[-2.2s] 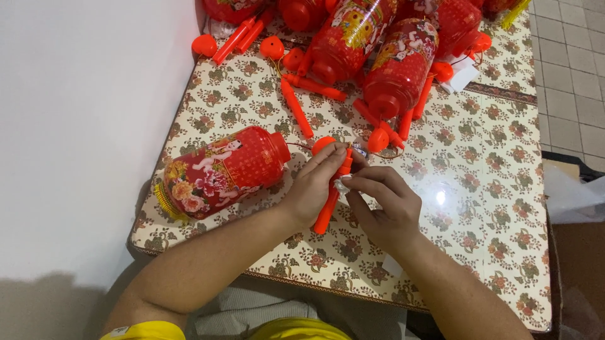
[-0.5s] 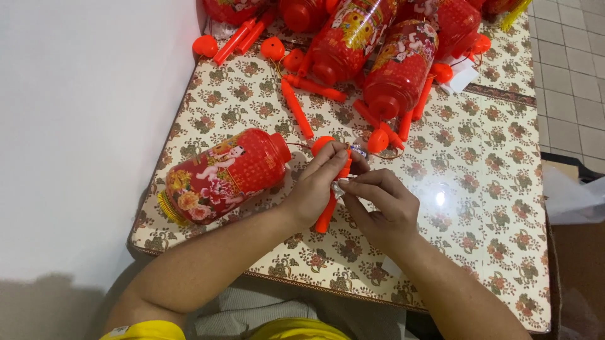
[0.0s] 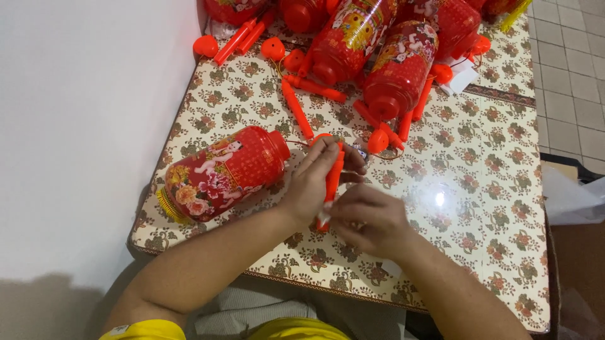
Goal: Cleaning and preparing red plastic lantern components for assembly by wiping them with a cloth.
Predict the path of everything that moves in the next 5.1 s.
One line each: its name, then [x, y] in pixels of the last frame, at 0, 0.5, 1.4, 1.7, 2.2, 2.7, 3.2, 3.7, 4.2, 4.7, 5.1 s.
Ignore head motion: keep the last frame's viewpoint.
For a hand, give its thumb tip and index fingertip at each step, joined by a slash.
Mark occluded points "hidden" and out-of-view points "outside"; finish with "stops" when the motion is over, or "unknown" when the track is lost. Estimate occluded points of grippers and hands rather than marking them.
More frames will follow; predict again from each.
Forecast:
small crumpled white wipe: [324, 214] [328, 210] [321, 216] [328, 212] [331, 197] [338, 189] [333, 195] [317, 220] [338, 191] [338, 190] [319, 229]
left hand: [334, 144]/[347, 154] [340, 150]/[356, 160] [335, 143]/[349, 152] [339, 149]/[353, 160] [334, 147]/[346, 159] [337, 149]/[349, 160] [330, 148]/[342, 158] [332, 142]/[345, 151] [340, 149]/[354, 161] [339, 149]/[350, 159] [323, 136]/[336, 146]
right hand: [331, 215]/[325, 213] [333, 214]/[328, 209] [328, 213]/[321, 210] [334, 210]/[328, 206] [337, 196]/[332, 191] [345, 188]/[339, 182] [338, 194]/[334, 189] [327, 217]/[318, 215] [344, 192]/[337, 185] [345, 191]/[338, 184] [322, 228]/[318, 226]

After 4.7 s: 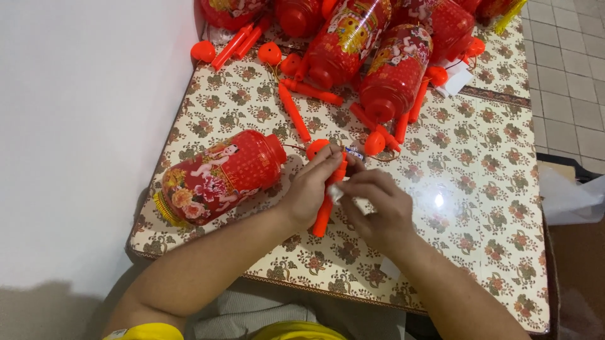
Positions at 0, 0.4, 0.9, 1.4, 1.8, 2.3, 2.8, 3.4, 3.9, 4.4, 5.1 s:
red plastic lantern handle stick: [329, 196] [322, 180] [324, 182] [329, 192] [329, 189] [329, 189] [331, 185] [331, 189] [331, 190] [331, 189] [333, 194]
red plastic heart ornament: [318, 148] [311, 133] [317, 135] [320, 144] stops
small crumpled white wipe: [335, 192] [316, 230] [324, 212] [333, 196] [333, 195] [344, 183] [330, 202] [333, 192] [336, 188] [338, 182] [339, 182]
left hand: [335, 151]/[347, 160] [319, 138]/[332, 148] [320, 139]/[341, 152] [336, 147]/[356, 159] [334, 146]/[350, 156] [346, 151]/[358, 148] [341, 147]/[353, 142] [339, 143]/[356, 139] [339, 146]/[355, 142] [335, 143]/[354, 141] [342, 148]/[355, 148]
right hand: [342, 192]/[335, 185] [319, 229]/[314, 228] [333, 209]/[324, 203] [342, 192]/[336, 190] [343, 191]/[336, 185] [357, 179]/[348, 174] [333, 201]/[331, 193] [332, 194]/[333, 184] [334, 191]/[332, 186] [338, 185]/[334, 180] [343, 189]/[339, 184]

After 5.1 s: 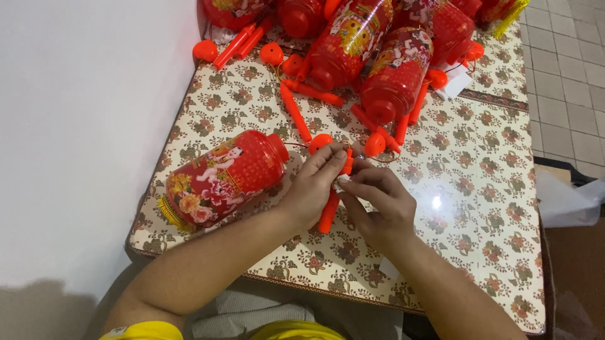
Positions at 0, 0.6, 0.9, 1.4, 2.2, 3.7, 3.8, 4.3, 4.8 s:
red plastic lantern handle stick: [335, 194] [336, 193] [331, 182] [337, 192] [331, 173] [336, 186] [339, 185] [339, 191] [341, 191]
red plastic heart ornament: [320, 143] [317, 143] [320, 135] [323, 146] [314, 129] hidden [328, 139] stops
small crumpled white wipe: [341, 182] [342, 183] [319, 218] [344, 180] [322, 217] [327, 206] [341, 188] [351, 182] [346, 182]
left hand: [345, 148]/[358, 148] [350, 155]/[354, 152] [342, 147]/[346, 145] [346, 156]/[359, 152] [340, 148]/[337, 137] [346, 151]/[363, 149] [344, 149]/[361, 148] [348, 146]/[363, 145] [353, 153]/[366, 149]
right hand: [345, 189]/[341, 184] [346, 187]/[342, 182] [321, 224]/[321, 223] [347, 184]/[343, 177] [324, 221]/[323, 221] [327, 211]/[327, 207] [340, 192]/[338, 186] [350, 183]/[350, 175] [345, 183]/[346, 176]

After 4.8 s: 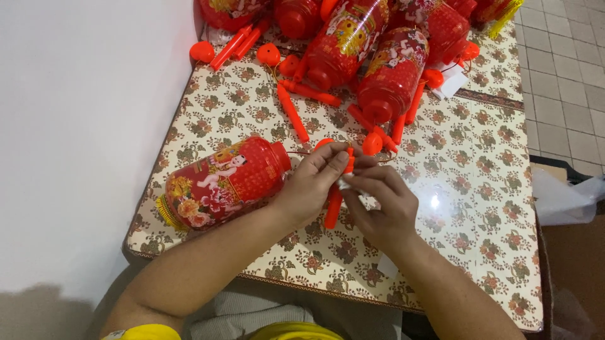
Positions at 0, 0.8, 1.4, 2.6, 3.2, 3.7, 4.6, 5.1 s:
red plastic lantern handle stick: [337, 191] [327, 169] [324, 163] [350, 149] [356, 148] [354, 157] [380, 164] [378, 195]
red printed lantern with yellow fringe: [226, 182] [219, 176] [219, 175] [219, 170] [219, 168] [221, 176] [212, 168] [218, 165]
red plastic heart ornament: [323, 144] hidden hidden [290, 129] [289, 131] [306, 143] [315, 156] [325, 168]
small crumpled white wipe: [343, 181] [323, 217] [327, 198] [403, 158] [410, 153] [376, 162] [400, 153] [392, 181]
left hand: [350, 152]/[362, 149] [321, 133]/[331, 130] [313, 133]/[322, 132] [311, 137]/[328, 136] [322, 136]/[340, 138] [335, 147]/[356, 156] [308, 172]/[311, 156] [306, 200]/[316, 165]
right hand: [342, 183]/[342, 176] [324, 215]/[322, 215] [332, 200]/[328, 193] [397, 161]/[406, 147] [408, 154]/[412, 144] [376, 164]/[374, 151] [398, 156]/[399, 148] [393, 186]/[385, 179]

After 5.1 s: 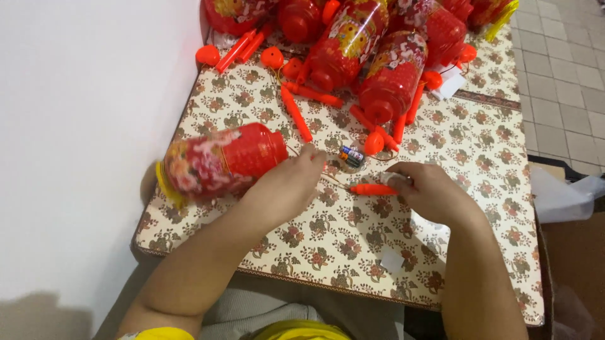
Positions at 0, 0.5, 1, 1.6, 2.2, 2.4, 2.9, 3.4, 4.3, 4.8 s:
red plastic lantern handle stick: [380, 190] [408, 185] stops
red printed lantern with yellow fringe: [224, 163] [243, 142] [256, 146] [243, 153] [252, 150] [256, 146] [252, 150] [248, 152] [247, 149] [247, 146]
red plastic heart ornament: [328, 166] [340, 178] [354, 163] [344, 168] [350, 170] [347, 164] [344, 173] [344, 167] hidden hidden
small crumpled white wipe: [393, 178] [357, 174] [378, 168] [367, 173] [352, 176] [348, 175] [355, 166] [334, 171] [335, 171] [342, 183]
left hand: [310, 197]/[319, 163] [338, 196]/[332, 177] [374, 198]/[345, 213] [340, 149]/[361, 137] [333, 148]/[366, 151] [328, 142]/[365, 143] [322, 148]/[362, 150] [322, 152]/[358, 153] [333, 145]/[359, 151] [335, 141]/[359, 139]
right hand: [394, 183]/[387, 177] [361, 176]/[354, 165] [371, 168]/[364, 153] [356, 178]/[350, 159] [356, 175]/[350, 167] [354, 176]/[348, 164] [361, 171]/[360, 163] [343, 175]/[337, 169] [323, 181]/[328, 180] [322, 166]/[332, 177]

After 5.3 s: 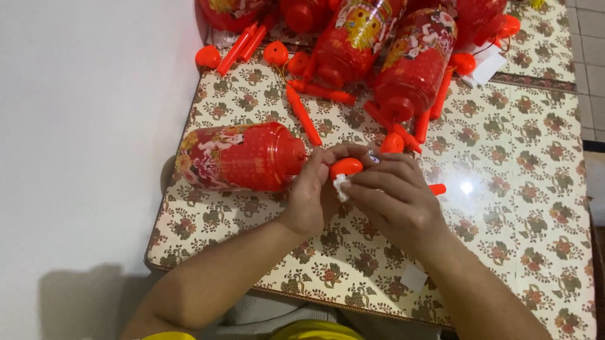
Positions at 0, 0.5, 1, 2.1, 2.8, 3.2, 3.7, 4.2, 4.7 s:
red plastic heart ornament: [346, 170] [348, 173] [346, 181] [339, 175] [339, 176] [340, 179] [339, 175] [333, 188] [335, 187]
small crumpled white wipe: [341, 186] [344, 185] [352, 171] [357, 168] [357, 174] [345, 187] [336, 197] [340, 192] [335, 195]
left hand: [314, 148]/[364, 150] [313, 153]/[367, 149] [317, 167]/[366, 145] [306, 161]/[356, 139] [307, 162]/[357, 139] [318, 162]/[356, 131] [310, 152]/[360, 136] [294, 152]/[362, 144] [296, 154]/[359, 139]
right hand: [350, 187]/[345, 187] [349, 191]/[347, 185] [359, 180]/[356, 173] [361, 178]/[362, 169] [364, 176]/[358, 159] [362, 186]/[344, 173] [346, 190]/[333, 184] [345, 196]/[340, 184] [348, 197]/[334, 185]

